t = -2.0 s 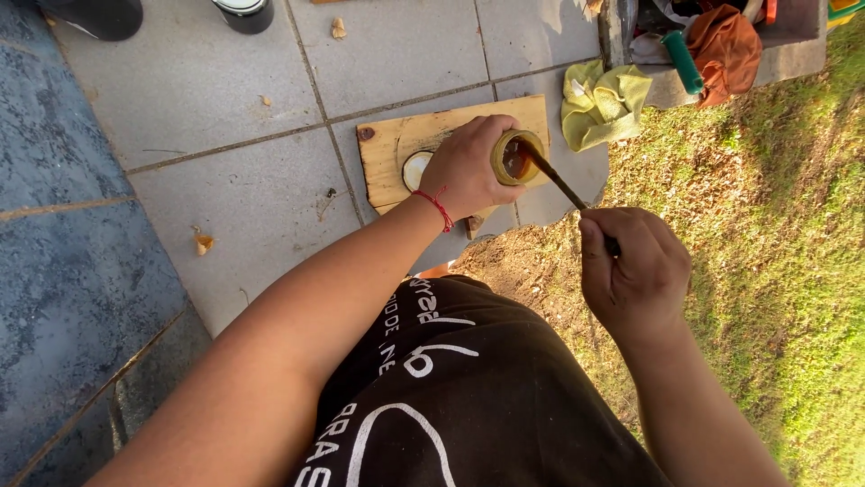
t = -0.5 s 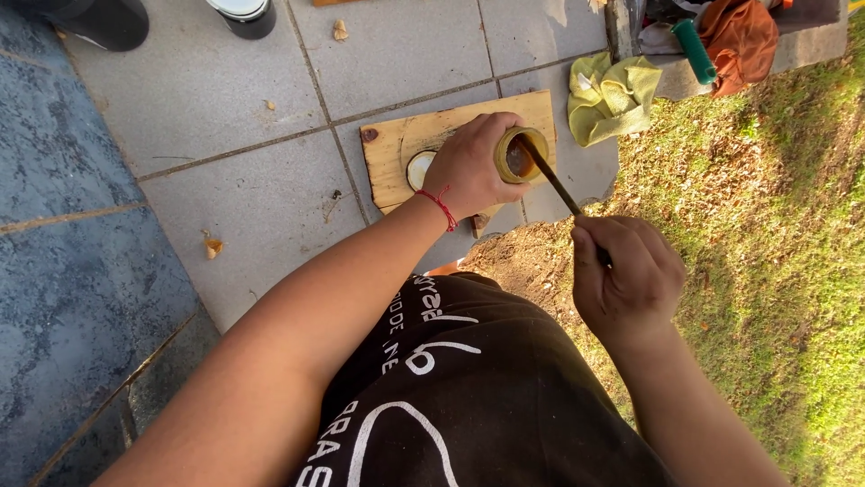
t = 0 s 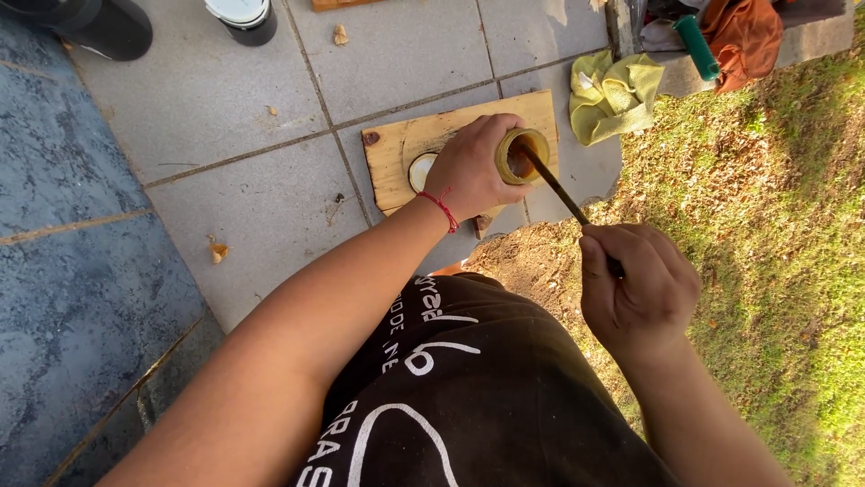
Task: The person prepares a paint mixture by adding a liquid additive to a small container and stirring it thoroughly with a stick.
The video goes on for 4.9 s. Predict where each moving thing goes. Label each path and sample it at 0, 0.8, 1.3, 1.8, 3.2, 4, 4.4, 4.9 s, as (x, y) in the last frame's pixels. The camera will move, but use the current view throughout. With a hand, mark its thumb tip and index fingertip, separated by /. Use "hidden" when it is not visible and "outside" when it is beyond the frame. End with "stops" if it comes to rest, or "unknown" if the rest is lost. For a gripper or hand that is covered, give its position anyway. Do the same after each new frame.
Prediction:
thin dark stirring stick: (568, 202) (558, 178) (535, 166) (536, 147) (545, 149) (549, 163) stops
right hand: (583, 234)/(580, 232) (572, 177)/(577, 183) (538, 154)/(542, 170) (550, 131)/(547, 144) (539, 140)/(541, 151) (558, 155)/(554, 165) (546, 157)/(544, 167) (588, 162)/(595, 185)

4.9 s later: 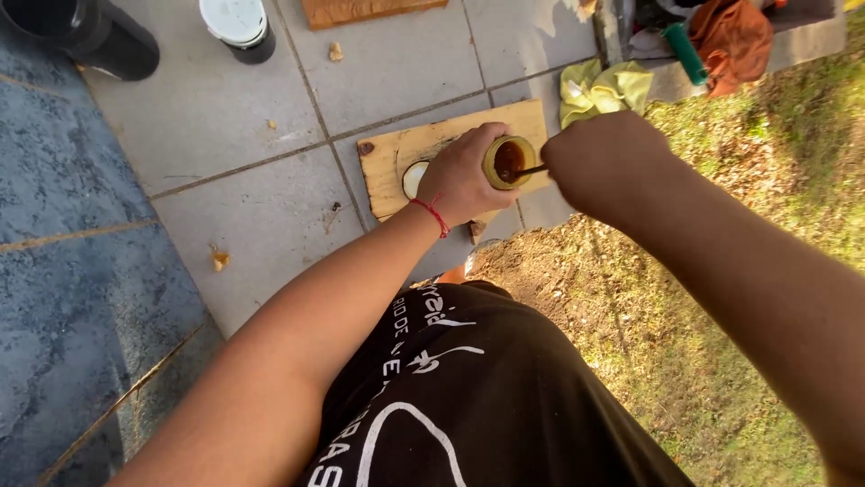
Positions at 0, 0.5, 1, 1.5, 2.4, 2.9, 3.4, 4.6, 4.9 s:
thin dark stirring stick: (539, 169) (524, 165) (532, 163) (513, 162) (513, 165) (527, 174) (526, 150) (529, 165) (526, 163)
right hand: (573, 162)/(581, 184) (563, 162)/(577, 179) (566, 170)/(578, 183) (540, 162)/(550, 171) (537, 170)/(547, 182) (545, 171)/(557, 182) (546, 155)/(555, 167) (539, 166)/(547, 179) (538, 164)/(541, 179)

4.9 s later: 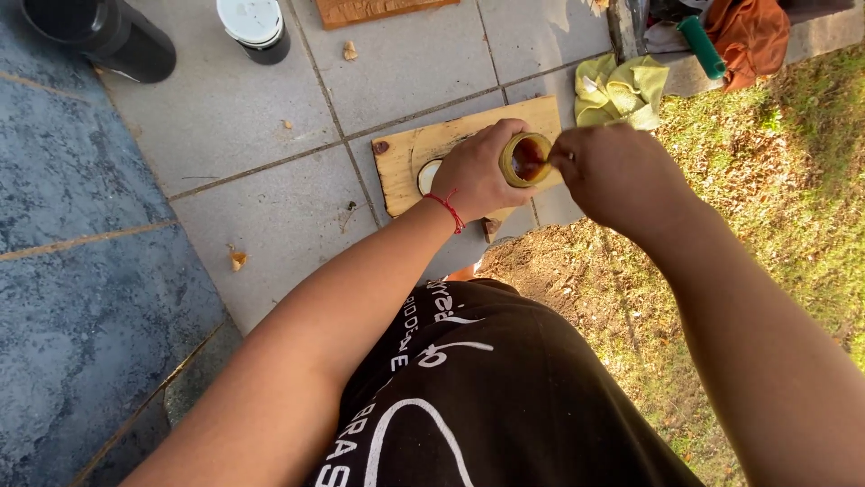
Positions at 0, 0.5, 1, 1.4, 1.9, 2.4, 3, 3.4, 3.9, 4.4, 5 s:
thin dark stirring stick: (543, 162) (541, 151) (533, 165) (536, 154) (532, 157) (540, 176) (540, 170) (572, 173) (590, 187) (596, 170) (607, 165)
right hand: (556, 163)/(558, 178) (547, 156)/(549, 164) (536, 169)/(541, 179) (543, 157)/(552, 168) (540, 163)/(544, 176) (547, 174)/(557, 188) (552, 168)/(554, 179) (596, 177)/(586, 185) (627, 205)/(610, 201) (642, 188)/(626, 187) (643, 171)/(626, 173)

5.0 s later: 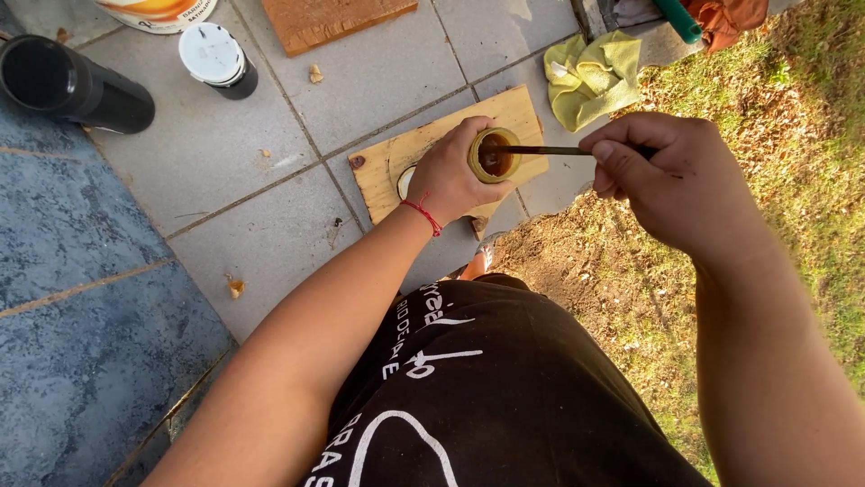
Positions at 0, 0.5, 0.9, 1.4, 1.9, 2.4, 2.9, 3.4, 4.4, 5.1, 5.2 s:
small glass jar of brown mixture: (495, 156) (493, 156) (494, 158) (491, 161) (496, 158) (492, 158) (508, 156) stops
thin dark stirring stick: (565, 150) (503, 148) (506, 141) (494, 162) (510, 159) (507, 149) (531, 152) (543, 159) (529, 147) (527, 142) (540, 155)
left hand: (509, 187)/(495, 129) (508, 189)/(495, 130) (507, 189)/(494, 130) (507, 189)/(495, 131) (510, 185)/(492, 131) (496, 191)/(488, 112) (517, 193)/(500, 128) (535, 174)/(514, 121) (534, 179)/(517, 138) (535, 177)/(511, 128) (534, 179)/(513, 129)
right hand: (600, 152)/(585, 156) (517, 149)/(530, 161) (512, 145)/(524, 159) (498, 157)/(512, 169) (515, 152)/(529, 168) (516, 144)/(523, 154) (545, 153)/(539, 151) (550, 156)/(548, 153) (528, 137)/(526, 160) (528, 139)/(529, 157) (542, 148)/(543, 167)

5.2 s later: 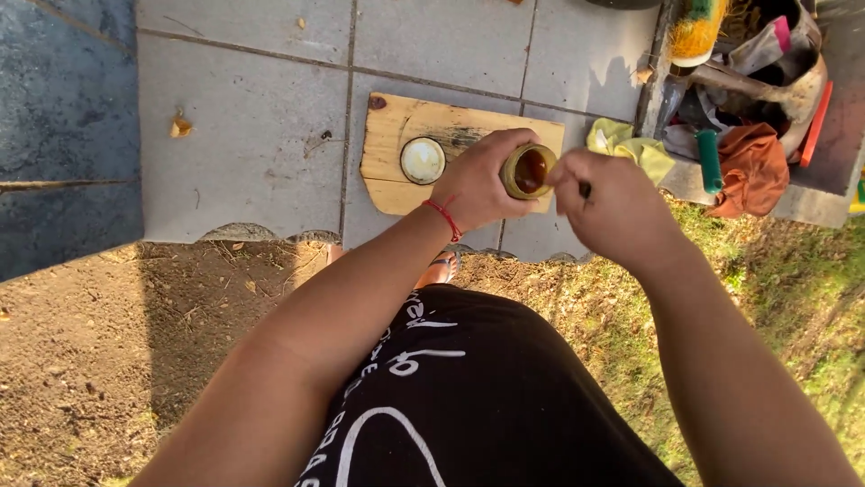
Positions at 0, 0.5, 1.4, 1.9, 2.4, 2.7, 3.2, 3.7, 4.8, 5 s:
thin dark stirring stick: (556, 181) (553, 167) (547, 185) (558, 167) (541, 164) (538, 178) (557, 179) (575, 189) (563, 200) (580, 207)
right hand: (561, 175)/(551, 195) (555, 166)/(550, 183) (552, 175)/(551, 196) (561, 165)/(548, 177) (558, 156)/(545, 175) (542, 170)/(538, 187) (561, 173)/(544, 196) (604, 175)/(578, 206) (583, 198)/(567, 225) (603, 208)/(586, 233)

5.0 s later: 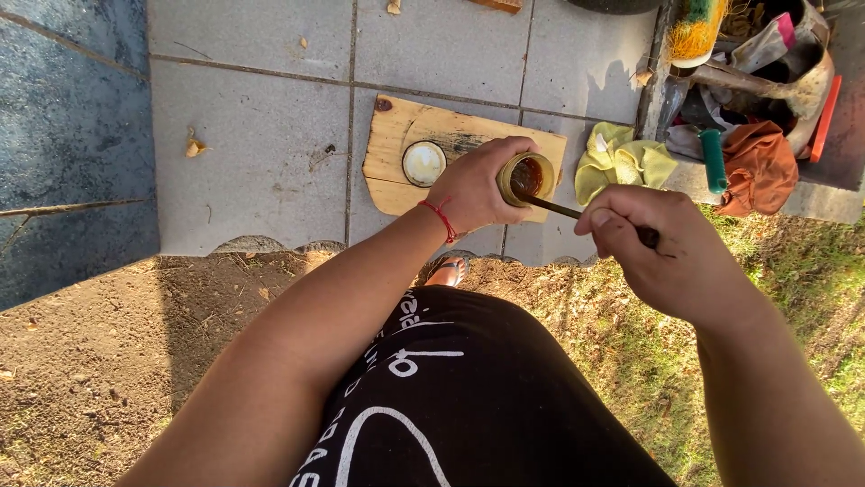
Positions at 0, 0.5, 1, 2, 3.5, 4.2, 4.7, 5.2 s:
thin dark stirring stick: (573, 214) (602, 202) (561, 208) (560, 210) (572, 231) (558, 215) (551, 216) (566, 165)
right hand: (595, 215)/(580, 240) (629, 196)/(608, 223) (584, 204)/(562, 220) (568, 229)/(556, 227) (579, 272)/(572, 259) (553, 249)/(553, 233) (551, 254)/(543, 237) (570, 142)/(578, 171)

